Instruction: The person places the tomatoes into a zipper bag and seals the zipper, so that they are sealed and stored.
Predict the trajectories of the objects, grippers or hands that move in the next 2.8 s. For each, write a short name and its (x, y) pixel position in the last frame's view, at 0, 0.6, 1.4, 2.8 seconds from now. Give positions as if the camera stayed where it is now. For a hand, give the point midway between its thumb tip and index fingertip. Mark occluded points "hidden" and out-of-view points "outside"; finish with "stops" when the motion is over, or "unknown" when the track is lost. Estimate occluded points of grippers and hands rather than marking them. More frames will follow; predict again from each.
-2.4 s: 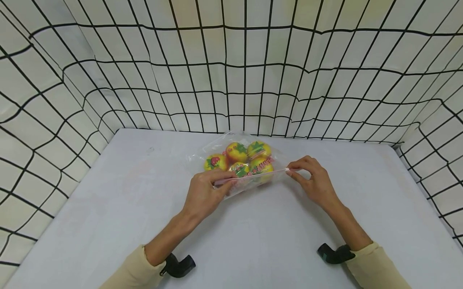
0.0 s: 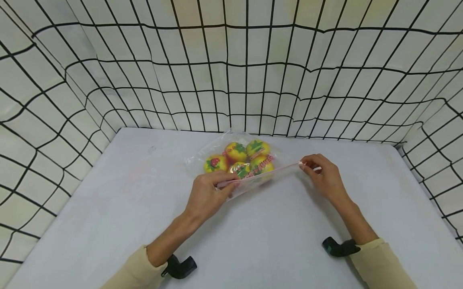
clear zipper bag of tomatoes: (244, 162) (245, 162) (246, 165) (249, 172)
left hand: (231, 183) (236, 183) (243, 182) (239, 179)
right hand: (291, 164) (279, 168) (271, 175) (279, 168)

